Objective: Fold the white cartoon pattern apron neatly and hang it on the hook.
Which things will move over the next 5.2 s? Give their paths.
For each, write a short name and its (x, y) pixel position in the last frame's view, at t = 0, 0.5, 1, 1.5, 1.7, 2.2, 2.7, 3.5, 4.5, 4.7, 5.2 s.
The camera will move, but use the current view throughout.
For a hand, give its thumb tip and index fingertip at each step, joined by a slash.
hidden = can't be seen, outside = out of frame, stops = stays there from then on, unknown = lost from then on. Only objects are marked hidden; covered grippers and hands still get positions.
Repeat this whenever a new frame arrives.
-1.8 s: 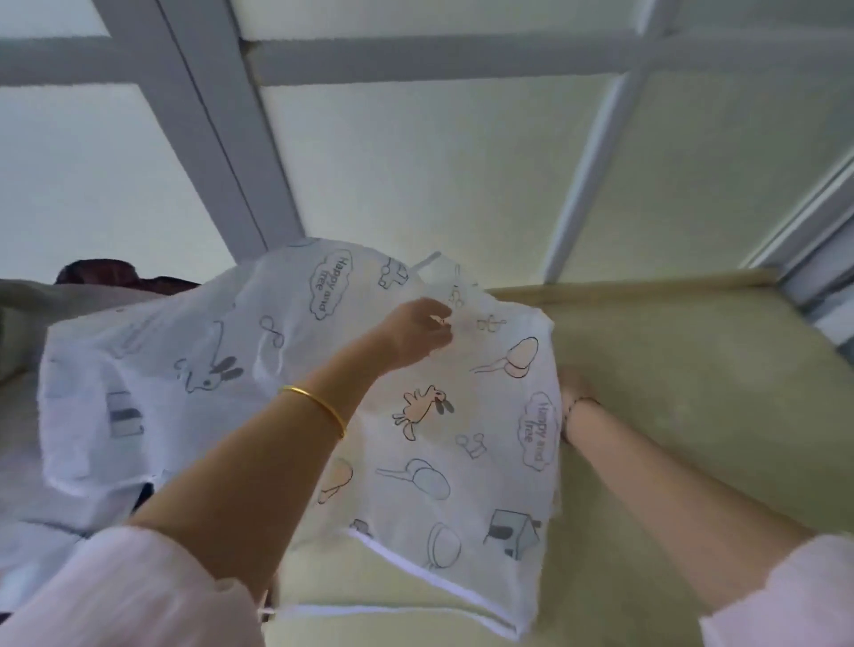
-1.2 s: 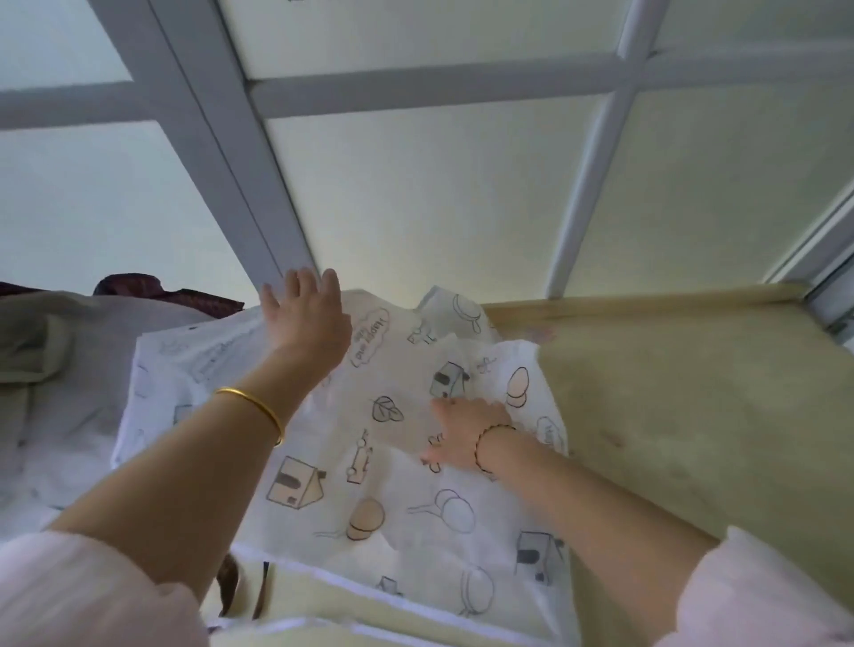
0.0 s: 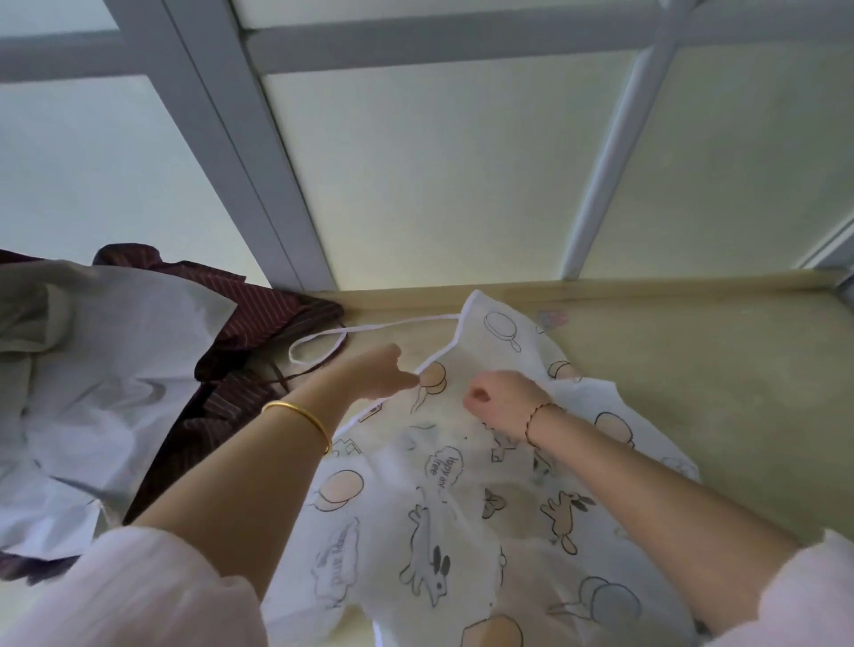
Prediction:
white cartoon pattern apron: (467, 507) (496, 521) (486, 534) (495, 485) (496, 492) (498, 509) (519, 504) (501, 514) (406, 643) outside (439, 641)
left hand: (416, 378)/(396, 349) (480, 376)/(450, 347) (467, 371)/(460, 358) (453, 320)/(452, 309) (384, 356)/(391, 349) (265, 445)/(286, 448) (361, 466)/(368, 451) (399, 408)/(406, 382) (398, 524)/(375, 521) (406, 536)/(375, 531) (459, 498)/(457, 425)
right hand: (470, 398)/(480, 413) (542, 434)/(534, 414) (522, 446)/(492, 459) (547, 360)/(519, 323) (437, 414)/(425, 388) (395, 498)/(378, 469) (497, 471)/(479, 443) (657, 464)/(710, 421) (558, 495)/(588, 464) (504, 533)/(507, 507) (602, 424)/(599, 424)

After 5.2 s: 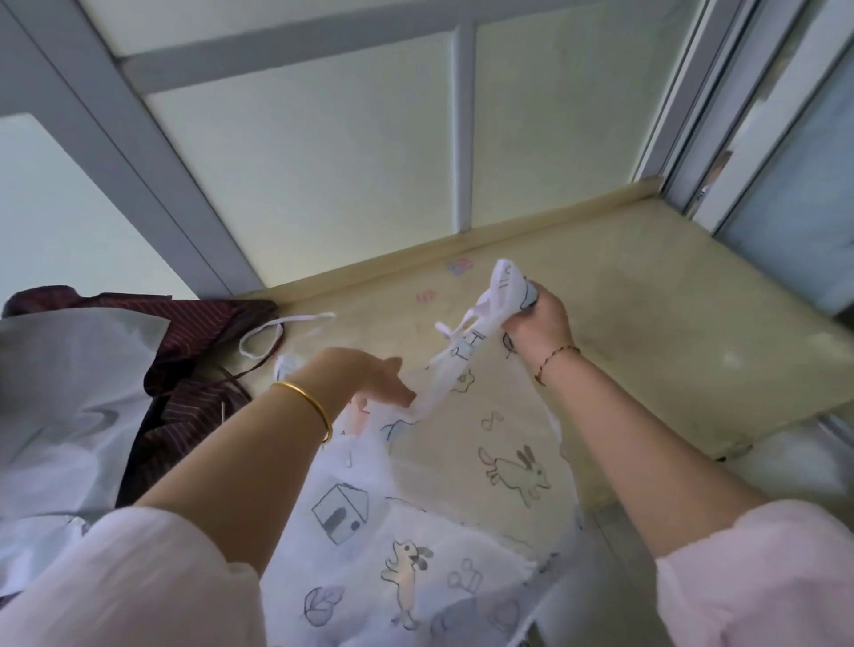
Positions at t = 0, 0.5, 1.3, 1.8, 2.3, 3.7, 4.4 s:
white cartoon pattern apron: (420, 514) (419, 496) (418, 520) (554, 633) outside (552, 401) (513, 426)
left hand: (410, 405)/(398, 360) (394, 392)/(391, 399) (321, 446)/(323, 433) unknown
right hand: (497, 310)/(494, 309) (469, 293)/(466, 287) (536, 417)/(538, 399) (728, 583)/(719, 550) (764, 642)/(769, 637) (703, 304)/(715, 308) (468, 378)/(477, 353)

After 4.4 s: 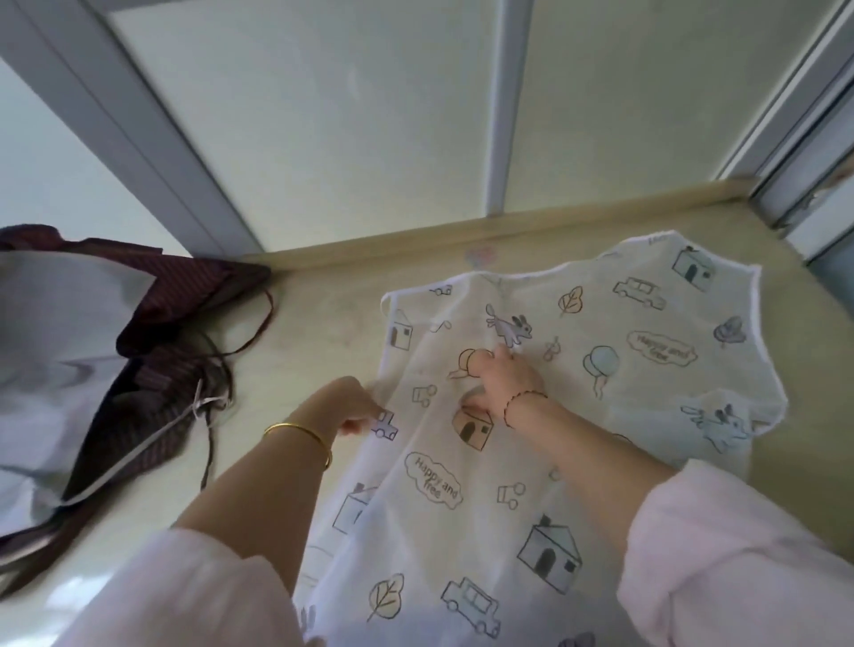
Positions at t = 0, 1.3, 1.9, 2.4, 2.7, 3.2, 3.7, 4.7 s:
white cartoon pattern apron: (500, 460) (451, 414) (424, 408) (435, 445) (438, 448) (440, 457) (474, 536) outside
left hand: (367, 418)/(361, 423) (416, 413)/(408, 342) (450, 385)/(457, 359) (555, 596)/(532, 522) (493, 530)/(498, 532) (473, 479)/(473, 474) (524, 623)/(497, 494) outside
right hand: (462, 394)/(479, 366) (475, 372)/(469, 355) (576, 419)/(555, 400) (648, 554)/(652, 542) (626, 559)/(626, 556) (602, 499)/(598, 506) (721, 611)/outside (758, 516)/(754, 538)

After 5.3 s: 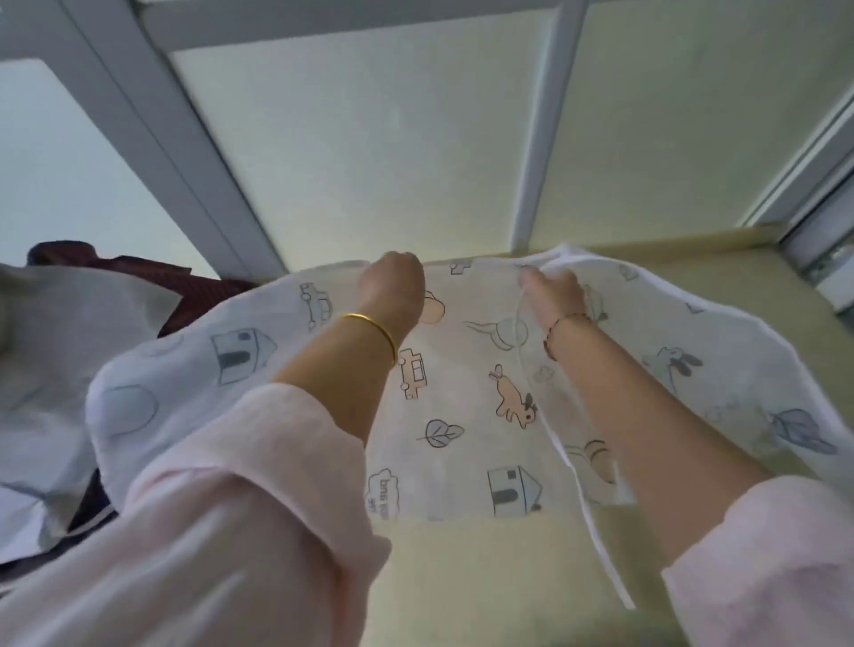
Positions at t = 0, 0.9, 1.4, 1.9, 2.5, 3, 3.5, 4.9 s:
white cartoon pattern apron: (460, 387) (460, 378) (463, 387) (481, 369) (471, 415) (469, 410) (469, 409) (454, 418)
left hand: (390, 289)/(401, 278) (296, 444)/(259, 441) (236, 439)/(218, 464) (283, 367)/(286, 371) (211, 474)/(191, 463) (232, 368)/(221, 351) (255, 356)/(240, 346) (489, 348)/(483, 329)
right hand: (525, 274)/(527, 287) (328, 507)/(349, 445) (372, 442)/(381, 428) (424, 363)/(429, 372) (402, 482)/(414, 484) (378, 336)/(378, 322) (393, 324)/(401, 323) (502, 362)/(490, 360)

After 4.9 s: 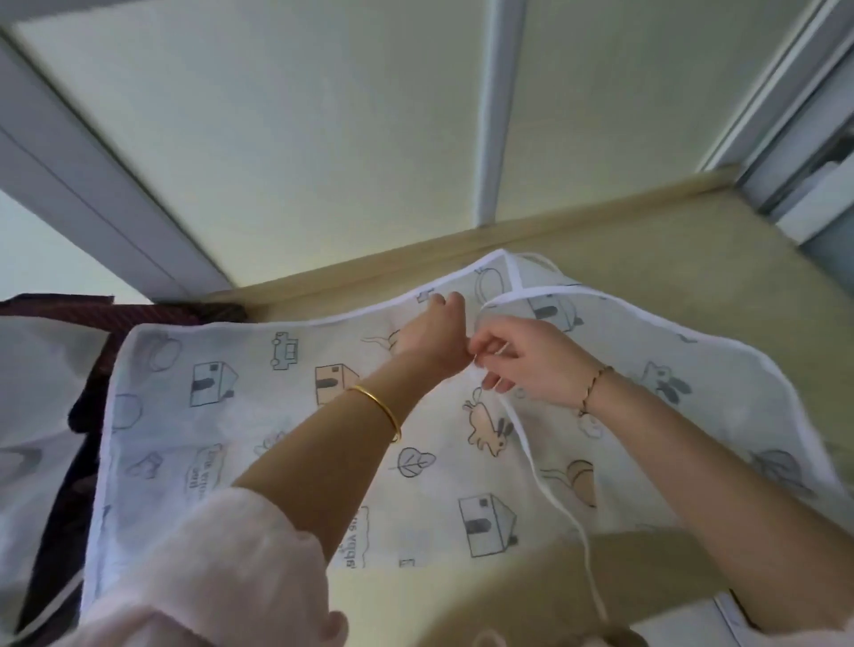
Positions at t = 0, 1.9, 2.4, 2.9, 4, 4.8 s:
white cartoon pattern apron: (440, 420) (508, 418) (548, 426) (537, 421) (519, 419) (517, 400)
left hand: (465, 337)/(455, 316) (654, 457)/(646, 367) (664, 428)/(636, 362) (711, 428)/(689, 368) (690, 425)/(668, 358) (686, 367)/(687, 351)
right hand: (483, 354)/(470, 354) (808, 377)/(797, 369) outside (833, 482)/outside outside (766, 400)/(759, 378)

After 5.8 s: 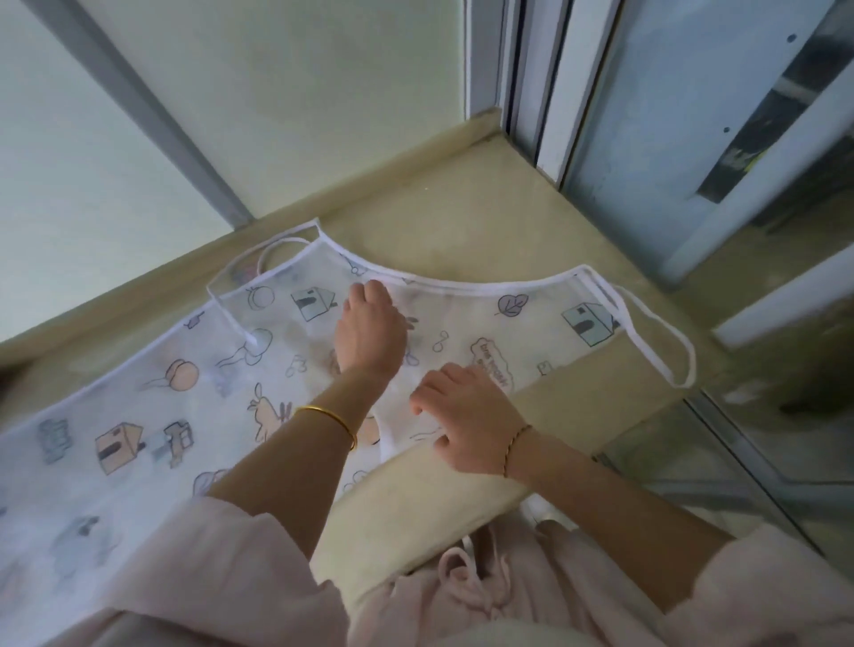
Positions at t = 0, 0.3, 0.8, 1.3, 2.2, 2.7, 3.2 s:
white cartoon pattern apron: (254, 407) (240, 425) (239, 433) (253, 419) (259, 430) (272, 435) (264, 430)
left hand: (387, 305)/(384, 302) (402, 425)/(351, 427) (364, 475)/(351, 473) (446, 375)/(442, 368) (236, 321)/(232, 296) (263, 275)/(262, 272) (169, 272)/(187, 263)
right hand: (447, 435)/(427, 415) (446, 435)/(436, 420) (475, 411)/(457, 410) (493, 366)/(485, 369) (284, 300)/(272, 289) (296, 311)/(286, 299) (295, 314)/(297, 304)

